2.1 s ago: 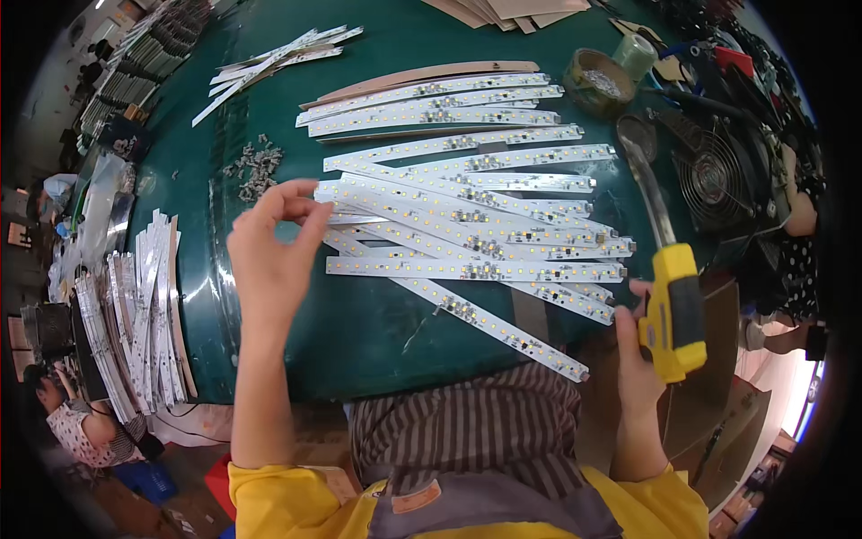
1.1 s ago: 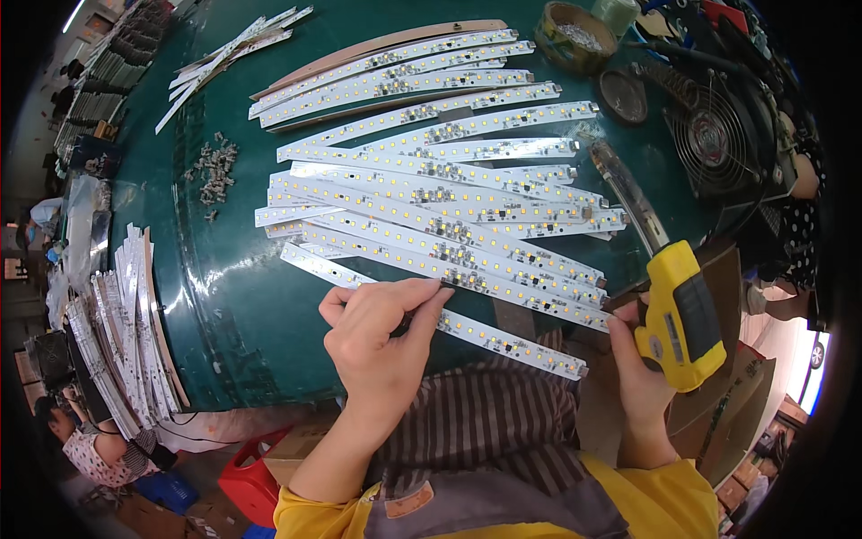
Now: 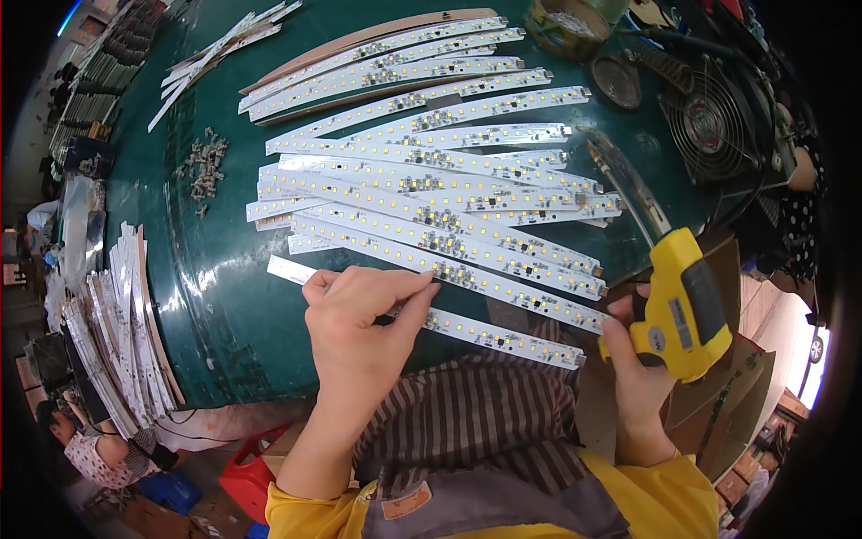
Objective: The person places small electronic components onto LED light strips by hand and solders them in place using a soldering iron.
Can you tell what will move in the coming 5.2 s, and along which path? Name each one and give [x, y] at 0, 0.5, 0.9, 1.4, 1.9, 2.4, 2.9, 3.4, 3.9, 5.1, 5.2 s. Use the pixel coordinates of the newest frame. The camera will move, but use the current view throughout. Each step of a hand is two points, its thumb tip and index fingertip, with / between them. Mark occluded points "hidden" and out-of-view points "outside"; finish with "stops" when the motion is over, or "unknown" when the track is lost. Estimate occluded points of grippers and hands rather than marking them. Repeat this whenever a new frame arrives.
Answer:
yellow soldering gun: [679, 274] [619, 329] [620, 331] [619, 339] [628, 331] [690, 272] [665, 313] [644, 322] [649, 320] [677, 298] [684, 292]
white LED strip: [451, 272] [447, 270] [447, 270] [447, 270] [447, 270] [447, 270] [414, 284] [408, 292] [410, 290] [419, 304] [419, 304]
small electronic component: hidden hidden hidden hidden hidden hidden hidden hidden [225, 184] [427, 266] [450, 283]
left hand: [426, 293]/[422, 281] [429, 289]/[422, 286] [430, 289]/[423, 285] [431, 287]/[425, 286] [431, 287]/[425, 286] [445, 313]/[424, 288] [379, 325]/[373, 292] [216, 205]/[203, 194] [222, 195]/[212, 184] [414, 284]/[413, 272] [430, 302]/[431, 289]
right hand: [610, 322]/[641, 283] [597, 385]/[602, 350] [598, 383]/[599, 354] [598, 385]/[598, 356] [603, 385]/[603, 348] [609, 335]/[647, 287] [575, 366]/[614, 319] [559, 383]/[591, 341] [560, 386]/[597, 335] [584, 368]/[626, 309] [585, 371]/[632, 305]

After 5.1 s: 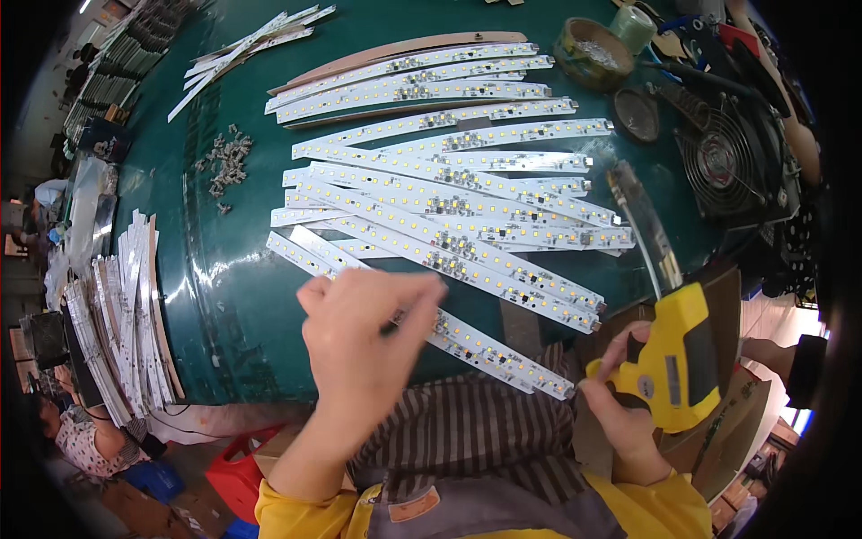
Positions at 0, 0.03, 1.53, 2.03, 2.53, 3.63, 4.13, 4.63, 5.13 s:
yellow soldering gun: [679, 323] [686, 318] [648, 333] [587, 343] [587, 331] [672, 297] [658, 333] [639, 366] [650, 287]
white LED strip: [450, 264] [450, 264] [450, 264] [450, 264] [450, 264] [445, 256] [435, 274] [432, 283] [433, 317]
small electronic component: [444, 283] [465, 300] [426, 267] [427, 268] [427, 268] [426, 268] hidden hidden hidden
small electronic component: hidden hidden hidden hidden hidden hidden [247, 170] [321, 192] [430, 238]
left hand: [430, 300]/[431, 288] [444, 318]/[447, 306] [412, 284]/[415, 273] [414, 284]/[411, 277] [413, 281]/[409, 274] [417, 283]/[407, 272] [245, 176]/[235, 175] [313, 201]/[313, 196] [417, 252]/[412, 240]
right hand: [586, 388]/[630, 333] [587, 391]/[636, 330] [602, 383]/[606, 334] [569, 381]/[573, 361] [564, 386]/[572, 355] [600, 330]/[623, 307] [579, 371]/[609, 338] [556, 395]/[578, 373] [576, 334]/[619, 296]

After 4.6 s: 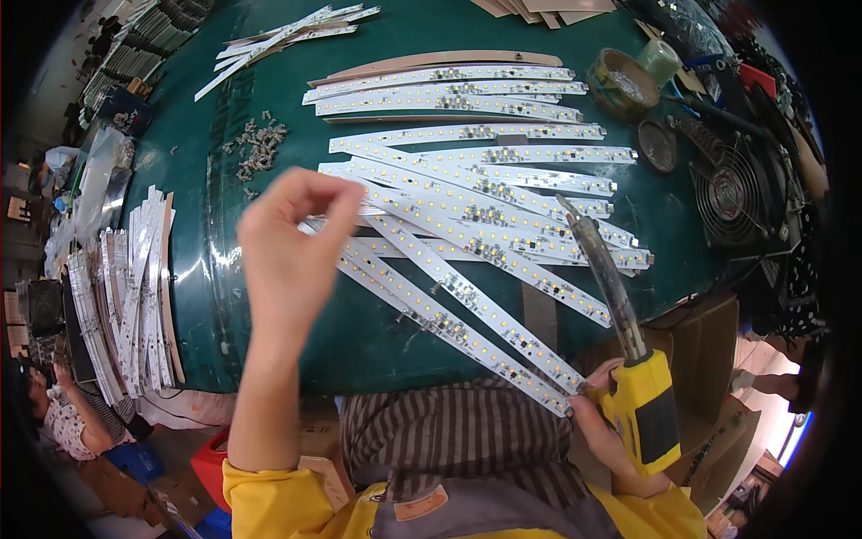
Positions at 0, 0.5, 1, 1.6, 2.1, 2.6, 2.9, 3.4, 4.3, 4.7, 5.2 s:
yellow soldering gun: [642, 381] [659, 307] [617, 313] [631, 344] [631, 349] [628, 352] [629, 352] [626, 358] [598, 373] [599, 373] [628, 351]
white LED strip: [462, 287] [452, 319] stops
white LED strip: [486, 251] [486, 251] [481, 254] [481, 275] [481, 278] [482, 280] [482, 279] [484, 279] [476, 272] [476, 272] [487, 277]
small electronic component: [362, 187] [463, 244] [453, 256] [454, 279] [465, 277] [468, 275] [464, 275] [468, 279] stops
left hand: [355, 195]/[353, 190] [450, 256]/[445, 244] [439, 259]/[437, 254] [453, 291]/[440, 272] [456, 288]/[453, 277] [447, 291]/[462, 278] [447, 288]/[456, 276] [453, 288]/[461, 282] stops
right hand: [563, 405]/[586, 384] [587, 347]/[630, 314] [583, 338]/[625, 307] [579, 374]/[608, 347] [578, 378]/[601, 352] [578, 381]/[603, 355] [577, 382]/[604, 354] [579, 378]/[609, 352] [573, 412]/[579, 391] [571, 416]/[578, 398] [586, 373]/[613, 350]

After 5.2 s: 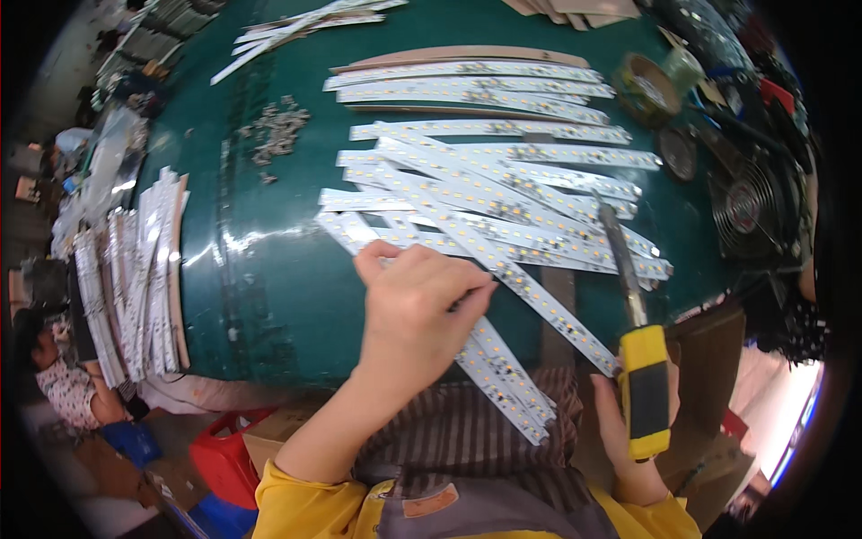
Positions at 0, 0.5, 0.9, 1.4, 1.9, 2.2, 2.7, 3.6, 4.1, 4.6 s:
yellow soldering gun: [642, 357] [654, 361] [615, 387] [626, 387] [688, 331] [696, 304] [678, 279] [649, 272] [650, 278] [637, 366]
white LED strip: [509, 274] [490, 276] [474, 297] [473, 300] [490, 338] stops
small electronic component: hidden hidden hidden [291, 151] [312, 168] [318, 180] [314, 182] [502, 263] [503, 267] [501, 275]
left hand: [481, 285]/[480, 282] [316, 177]/[313, 170] [286, 154]/[281, 148] [286, 161]/[279, 155] [296, 177]/[296, 163] [294, 185]/[302, 173] [308, 197]/[309, 182] [489, 279]/[495, 262] [486, 289]/[498, 272] [484, 285]/[489, 284]
right hand: [600, 378]/[628, 356] [585, 398]/[609, 369] [555, 426]/[578, 399] [556, 430]/[583, 394] [608, 371]/[653, 333] [619, 345]/[667, 312] [642, 311]/[674, 287] [630, 312]/[666, 278] [638, 313]/[666, 282] [613, 402]/[622, 373]

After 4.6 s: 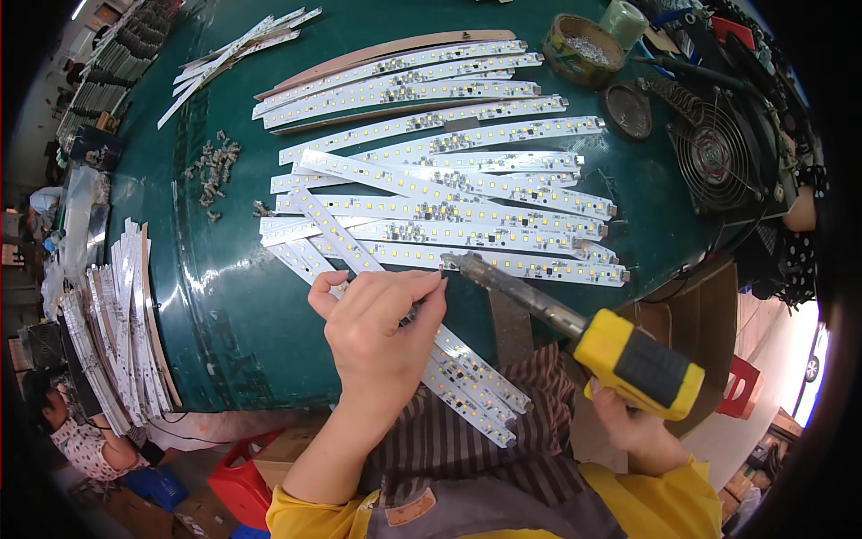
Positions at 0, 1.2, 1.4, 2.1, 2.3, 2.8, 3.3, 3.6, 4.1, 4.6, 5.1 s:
yellow soldering gun: [610, 346] [610, 338] [644, 331] [648, 255] [643, 261] [625, 345] [635, 304] [535, 232] [596, 275] [587, 294] [586, 292]
white LED strip: [466, 261] [466, 261] [466, 261] [464, 263] [460, 265] [435, 299] [416, 312] stops
white LED strip: [418, 232] [418, 232] [418, 232] [418, 232] [418, 232] [418, 232] [418, 232] [415, 227] [443, 244] [441, 254] [444, 254]
small electronic component: hidden hidden hidden [267, 208] [274, 199] [301, 222] [413, 238] [413, 256] [405, 254] [419, 255] [421, 257]
left hand: [430, 287]/[431, 287] [433, 285]/[431, 287] [429, 286]/[428, 287] [254, 214]/[246, 202] [263, 201]/[258, 192] [288, 242]/[286, 222] [403, 252]/[393, 239] [399, 268]/[408, 253] [395, 274]/[395, 259] [404, 271]/[407, 254] [405, 275]/[411, 258]
right hand: [590, 387]/[595, 356] [596, 390]/[599, 351] [608, 389]/[605, 343] [612, 288]/[635, 264] [609, 295]/[630, 271] [562, 369]/[598, 337] [565, 338]/[617, 294] [550, 285]/[576, 231] [575, 323]/[612, 273] [566, 337]/[605, 292] [566, 338]/[605, 291]

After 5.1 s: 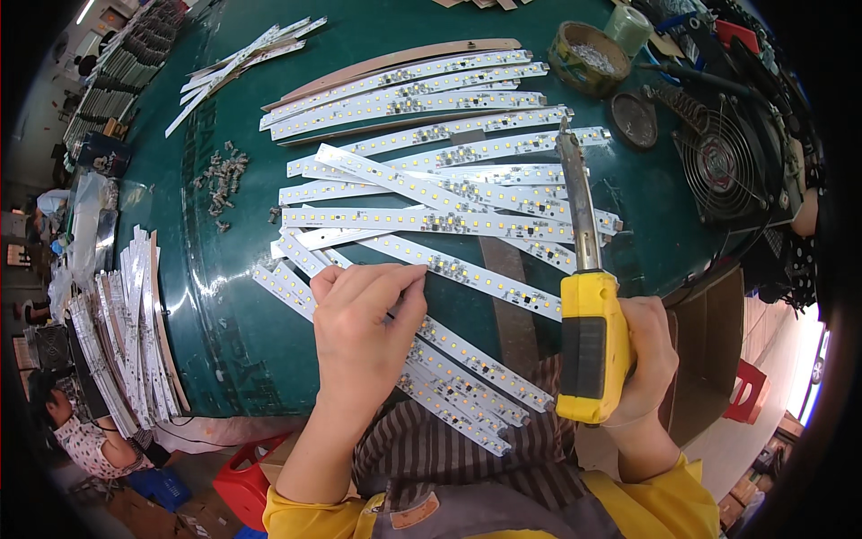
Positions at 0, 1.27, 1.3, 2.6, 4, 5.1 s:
yellow soldering gun: [590, 305] [586, 339] [587, 339] [622, 322] [582, 216] [575, 239]
white LED strip: [450, 267] [447, 266] [447, 266] [449, 288] [433, 309] [433, 309]
left hand: [411, 287]/[417, 270] [414, 288]/[415, 281] [415, 288]/[415, 282] [266, 222]/[258, 211] [358, 268]/[355, 248] [419, 249]/[414, 234]
right hand: [570, 349]/[608, 303] [572, 391]/[576, 354] [573, 393]/[575, 355] [572, 368]/[607, 328] [584, 271]/[608, 216] [592, 278]/[610, 230]

